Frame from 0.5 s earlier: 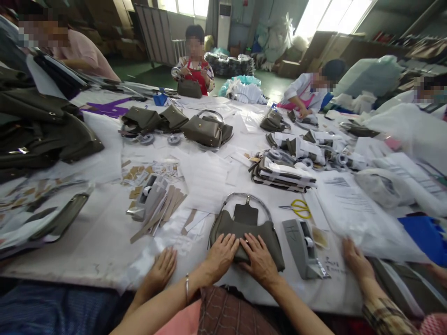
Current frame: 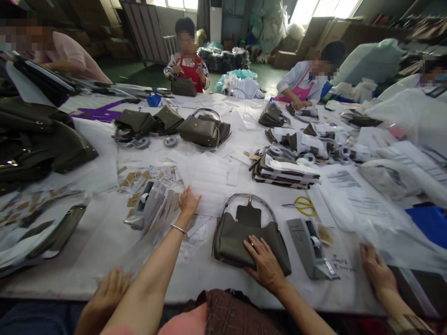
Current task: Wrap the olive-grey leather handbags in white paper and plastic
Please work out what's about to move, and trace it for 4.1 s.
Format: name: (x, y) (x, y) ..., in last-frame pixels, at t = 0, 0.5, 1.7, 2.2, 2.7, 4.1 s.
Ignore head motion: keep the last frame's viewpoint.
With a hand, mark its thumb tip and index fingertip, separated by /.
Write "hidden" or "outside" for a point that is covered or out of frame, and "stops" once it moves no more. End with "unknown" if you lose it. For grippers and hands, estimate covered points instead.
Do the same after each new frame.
white foam wrapping sheet: (203, 183) (203, 181) (251, 237) (249, 236) stops
left hand: (198, 195)/(192, 186) (213, 198)/(214, 199) (249, 269)/(255, 256) (249, 269)/(254, 254) (248, 268)/(251, 252) (240, 253)/(249, 244)
right hand: (250, 265)/(244, 241) (249, 266)/(245, 241) (255, 273)/(252, 246) (252, 269)/(251, 246) (248, 273)/(248, 247) (260, 254)/(246, 241)

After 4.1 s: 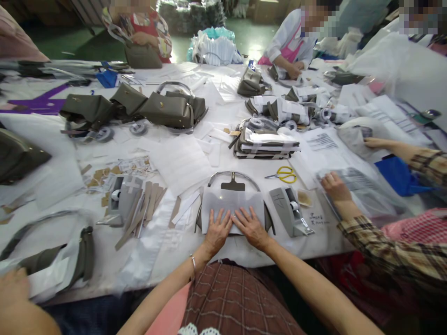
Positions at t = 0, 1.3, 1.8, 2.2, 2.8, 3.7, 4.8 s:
white foam wrapping sheet: (233, 210) (234, 207) (234, 213) (235, 216) (234, 214) (234, 219) (233, 217)
left hand: (227, 229)/(234, 219) (229, 214)/(230, 211) (229, 208)/(226, 196) (227, 206)/(224, 202) (225, 200)/(222, 201) (221, 201)/(223, 201) (233, 228)/(238, 224)
right hand: (245, 227)/(232, 218) (231, 208)/(232, 199) (235, 204)/(235, 198) (235, 201)/(241, 206) (241, 194)/(245, 188) (238, 204)/(240, 208) (235, 210)/(238, 207)

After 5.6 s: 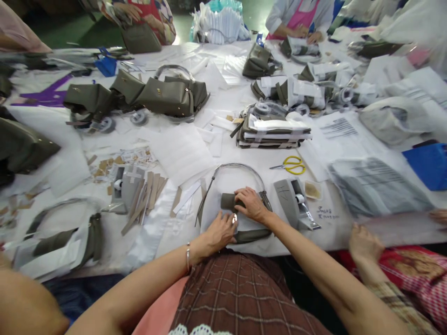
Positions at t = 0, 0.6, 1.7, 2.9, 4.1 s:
olive-grey leather handbag: (235, 214) (236, 215) (235, 214) (236, 208) (234, 205)
left hand: (237, 240)/(237, 223) (234, 239)/(237, 225) (232, 238)/(233, 230) (226, 202)/(217, 194) (219, 220)/(232, 212)
right hand: (236, 206)/(236, 203) (236, 219)/(233, 220) (234, 220)/(234, 223) (241, 203)/(247, 194) (254, 217)/(240, 211)

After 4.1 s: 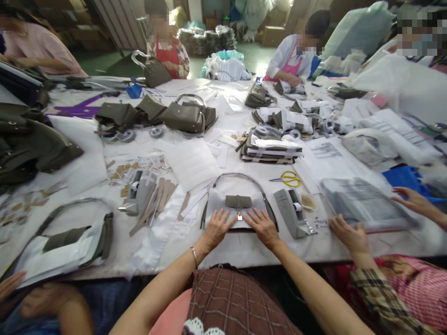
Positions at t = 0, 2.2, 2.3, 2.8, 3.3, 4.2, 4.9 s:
white foam roll: hidden hidden hidden (188, 304) outside (227, 236) (241, 225)
left hand: (224, 224)/(237, 216) (184, 279)/(175, 275) (190, 282)/(179, 280) (190, 303)/(184, 296) outside (209, 231)/(205, 235) (234, 226)/(238, 216)
right hand: (257, 223)/(244, 216) (243, 234)/(238, 220) (243, 234)/(238, 220) (243, 233)/(238, 219) (246, 224)/(236, 214) (250, 240)/(236, 215) (251, 227)/(239, 214)

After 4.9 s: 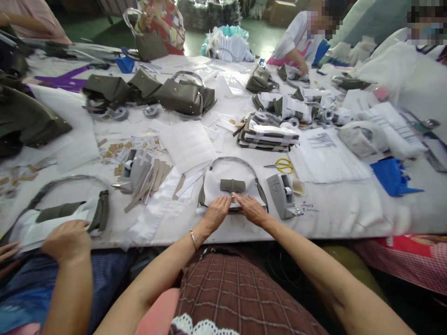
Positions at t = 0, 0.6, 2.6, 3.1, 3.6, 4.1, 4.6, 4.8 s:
folded white paper strip: hidden hidden (221, 118) (224, 194) (228, 201) (230, 201) stops
left hand: (227, 206)/(231, 198) (233, 215)/(241, 209) (235, 216)/(238, 213) (233, 217)/(239, 210) (231, 219)/(239, 212) (234, 210)/(244, 200) (234, 211)/(244, 205) (237, 212)/(245, 206)
right hand: (243, 208)/(233, 195) (251, 209)/(240, 201) (224, 128)/(223, 129) (246, 197)/(233, 188) (236, 213)/(233, 196) (239, 220)/(233, 196) (259, 211)/(260, 213) (257, 207)/(257, 211)

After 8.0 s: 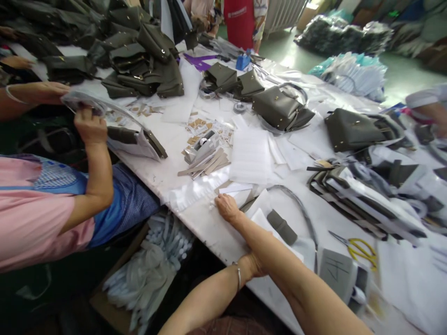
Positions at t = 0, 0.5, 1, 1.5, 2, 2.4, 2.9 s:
olive-grey leather handbag: hidden (275, 235) (277, 228) (278, 230) (282, 228) (286, 228) (276, 225)
white foam wrapping sheet: hidden (272, 236) (274, 227) (276, 228) (278, 226) (279, 217) (278, 215)
folded white paper strip: hidden (273, 238) (274, 229) (274, 231) (274, 229) (272, 216) (272, 214)
clear plastic strip: (206, 194) (256, 219) outside (266, 265) (283, 248) (289, 239) (284, 237)
right hand: (220, 203)/(217, 205) (265, 248)/(269, 251) outside (317, 235)/(319, 237) (318, 222)/(318, 216) (324, 254)/(321, 249) (304, 229)/(307, 216)

